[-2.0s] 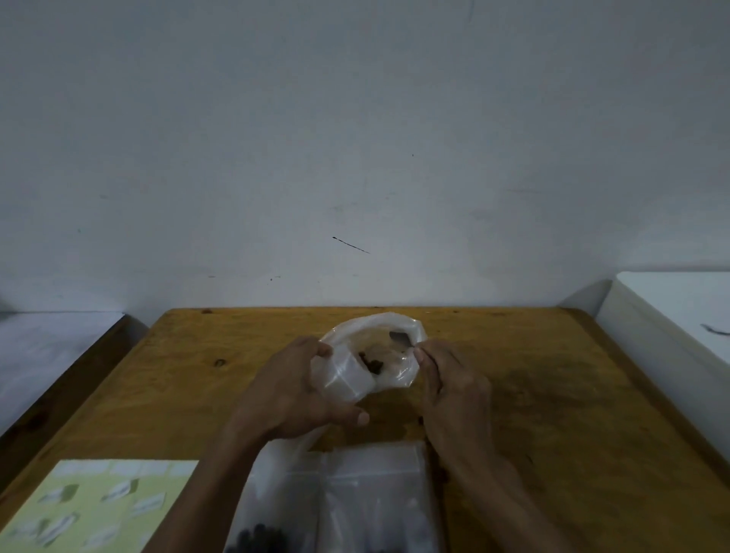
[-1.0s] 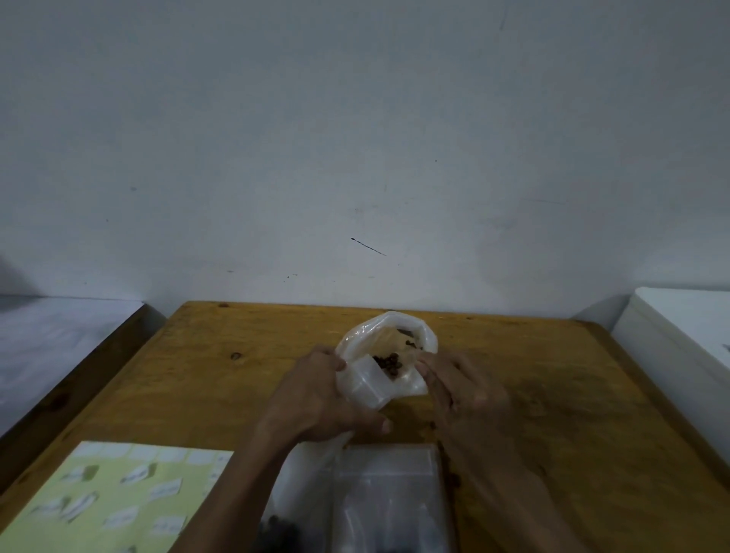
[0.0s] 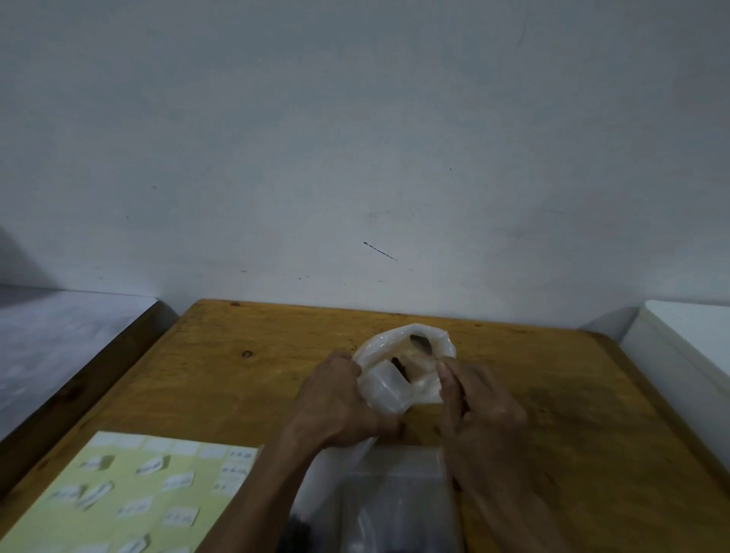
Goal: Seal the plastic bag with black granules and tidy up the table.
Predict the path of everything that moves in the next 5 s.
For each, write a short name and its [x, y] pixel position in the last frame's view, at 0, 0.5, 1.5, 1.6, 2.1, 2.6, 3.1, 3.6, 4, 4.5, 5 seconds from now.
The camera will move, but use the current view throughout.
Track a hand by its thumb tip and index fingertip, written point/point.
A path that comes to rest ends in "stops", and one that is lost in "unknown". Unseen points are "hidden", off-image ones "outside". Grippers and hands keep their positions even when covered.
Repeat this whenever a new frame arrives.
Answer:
metal spoon: [433, 357] [433, 368] [457, 382] [460, 380] [449, 367] [438, 380] [444, 390] [454, 385] [447, 372] [430, 379] [434, 391]
zip bag with a few black granules: [336, 455] [337, 454] [344, 441] [344, 442] [343, 441] [341, 442] [339, 437] [334, 445] [333, 447] [333, 449] [344, 447]
left hand: [403, 424]/[361, 360] [404, 422]/[362, 361] [413, 438]/[365, 353] [414, 438]/[365, 353] [411, 418]/[371, 347] [407, 435]/[369, 351] [410, 432]/[371, 344] [401, 439]/[361, 353] [403, 434]/[361, 356] [397, 444]/[360, 356] [403, 447]/[372, 349]
right hand: [444, 374]/[438, 360] [449, 381]/[440, 369] [486, 376]/[474, 381] [491, 373]/[480, 377] [467, 349]/[454, 356] [453, 377]/[439, 373] [465, 384]/[450, 388] [483, 378]/[469, 387] [474, 353]/[458, 361] [441, 372]/[431, 375] [461, 386]/[438, 399]

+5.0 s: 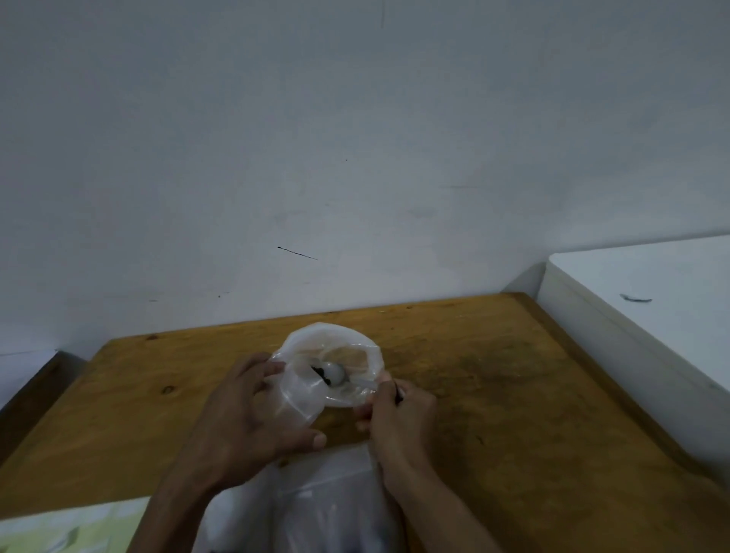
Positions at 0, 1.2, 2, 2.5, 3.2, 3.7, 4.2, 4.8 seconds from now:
metal spoon: [363, 384] [372, 385] [393, 368] [377, 369] [374, 381] [383, 383] [377, 381] [376, 379]
zip bag with a few black granules: [268, 468] [278, 428] [280, 433] [281, 428] [273, 421] [272, 422] [279, 414] [284, 405]
left hand: [328, 451]/[290, 358] [318, 472]/[299, 376] [326, 459]/[291, 368] [337, 446]/[304, 349] [312, 461]/[286, 363] [316, 453]/[280, 365] [324, 456]/[295, 360] [324, 446]/[299, 355]
right hand: [389, 373]/[368, 391] [390, 374]/[372, 390] [418, 355]/[403, 370] [395, 356]/[376, 379] [392, 376]/[382, 380] [408, 374]/[407, 373] [407, 374]/[401, 379] [396, 372]/[386, 392]

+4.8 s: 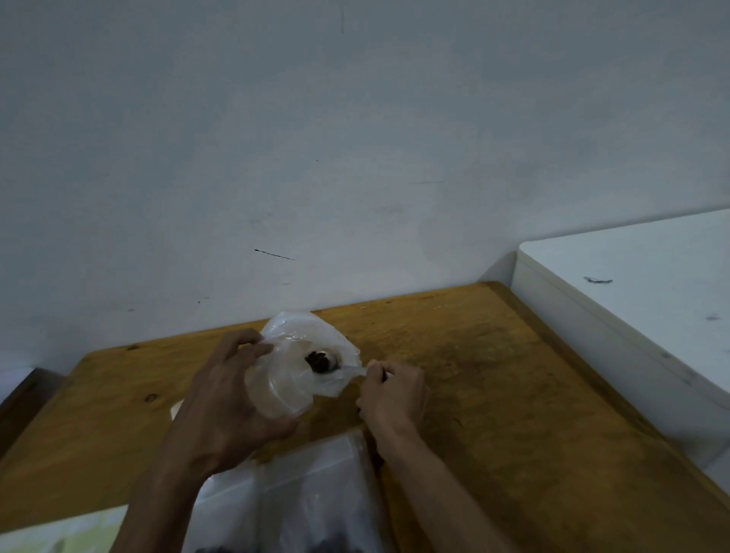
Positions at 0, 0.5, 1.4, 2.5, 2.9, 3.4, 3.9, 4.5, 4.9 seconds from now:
metal spoon: [351, 369] [347, 371] [349, 332] [411, 333] [404, 336] [399, 343] stops
zip bag with a few black granules: [265, 401] [254, 403] [261, 407] [264, 381] [268, 367] [265, 367] [230, 419] [180, 505] [212, 505]
left hand: [304, 437]/[278, 353] [295, 439]/[259, 348] [314, 391]/[263, 337] [307, 356]/[247, 311] [311, 350]/[244, 298] [309, 352]/[230, 299] [187, 373]/[199, 380] [112, 444]/[140, 452] [105, 455]/[163, 444]
right hand: [375, 364]/[365, 383] [371, 368]/[366, 368] [377, 321]/[375, 330] [426, 337]/[419, 358] [420, 341]/[425, 356] [276, 334]/[279, 333] [230, 366]/[238, 357] [202, 408]/[212, 415] [239, 382]/[222, 403]

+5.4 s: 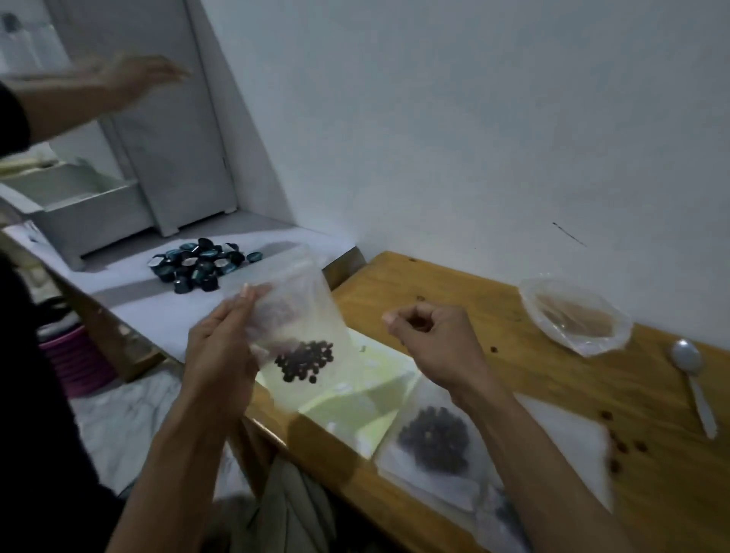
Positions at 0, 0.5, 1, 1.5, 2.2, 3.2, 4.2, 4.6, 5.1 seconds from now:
zip bag with a few black granules: [293, 327] [221, 352] [225, 360] [224, 358] [260, 355] [324, 356] [379, 288] [393, 285] [396, 281]
small white label sticker: hidden hidden hidden hidden [269, 309] [323, 322] [387, 263] [403, 269] [402, 270]
left hand: [251, 290]/[275, 290] [182, 307]/[202, 308] [183, 310]/[204, 314] [184, 314]/[203, 317] [234, 296]/[258, 311] [298, 295]/[317, 306] [370, 285]/[344, 258] [383, 276]/[372, 261] [388, 272]/[378, 267]
right hand: [388, 314]/[386, 324] [309, 357]/[309, 365] [289, 361]/[285, 358] [292, 352]/[289, 357] [250, 302]/[252, 303] [314, 306]/[352, 274] [392, 277]/[418, 260] [399, 281]/[416, 270] [412, 281]/[421, 275]

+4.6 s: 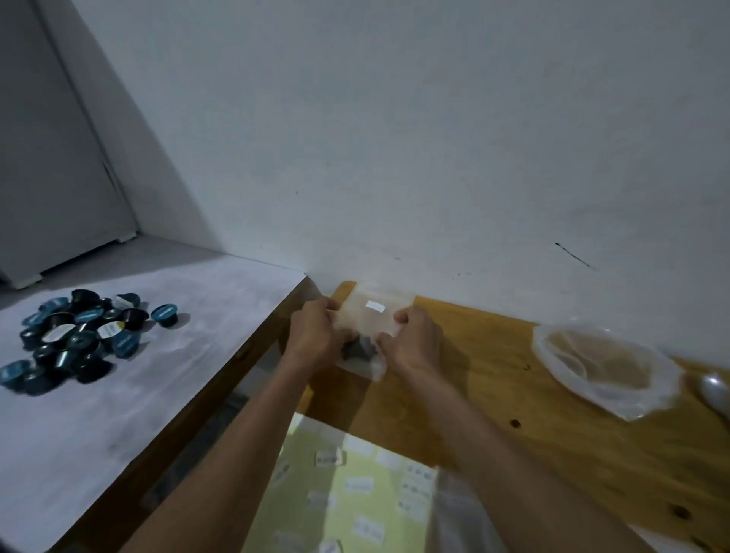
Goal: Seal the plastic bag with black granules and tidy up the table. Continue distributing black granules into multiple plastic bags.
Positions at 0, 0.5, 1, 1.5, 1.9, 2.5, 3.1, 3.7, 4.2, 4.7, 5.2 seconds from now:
zip bag of black granules: outside outside outside outside outside outside [183, 520] [111, 538] [265, 537] [384, 535] [394, 525]
small white label sticker: hidden hidden hidden hidden hidden hidden hidden outside [274, 483] [375, 459] [377, 447]
left hand: [356, 327]/[337, 305] [365, 326]/[348, 315] [502, 483]/[460, 429] outside/[568, 505] [647, 537]/[641, 537] [597, 493]/[603, 488] [99, 471]/[128, 469] [26, 484]/[49, 487] [207, 462]/[241, 478] [372, 455]/[387, 455] [376, 443]/[389, 443]
right hand: [378, 331]/[396, 312] [398, 335]/[407, 322] [560, 485]/[558, 454] [611, 536]/[596, 504] [661, 523]/[660, 476] [676, 485]/[684, 427] [298, 518]/outside outside [272, 498]/[301, 516] [386, 467]/[404, 487] [394, 459]/[441, 409]

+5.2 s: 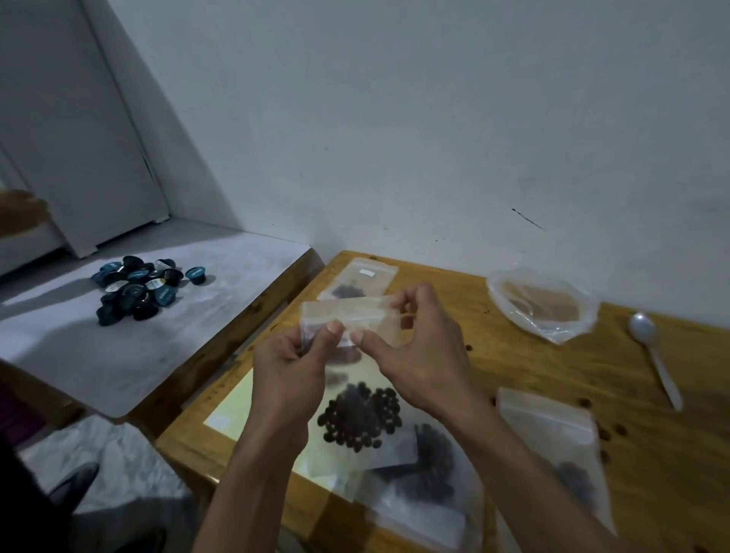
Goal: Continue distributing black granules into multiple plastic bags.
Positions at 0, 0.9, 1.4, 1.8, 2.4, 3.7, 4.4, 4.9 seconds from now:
zip bag of black granules: [358, 388] [401, 356] [415, 328] [422, 297] stops
zip bag of black granules: [428, 462] [428, 462] [428, 462] [428, 462] [428, 462] [263, 393] [217, 401] [320, 399]
small white label sticker: [348, 337] [401, 310] [417, 290] [430, 270] [433, 282] [428, 286] stops
small white label sticker: hidden hidden hidden hidden hidden hidden [309, 409] [314, 353]
left hand: [341, 322]/[351, 324] [390, 294]/[398, 302] [413, 305]/[402, 296] [418, 300]/[400, 266] [422, 309]/[404, 291] [240, 336]/[253, 348] [192, 345]/[201, 348] [302, 336]/[322, 348]
right hand: [352, 331]/[387, 303] [403, 312]/[432, 281] [417, 324]/[446, 289] [427, 292]/[462, 267] [436, 303]/[442, 293] [352, 354]/[354, 365] [316, 400]/[332, 421] [318, 343]/[330, 358]

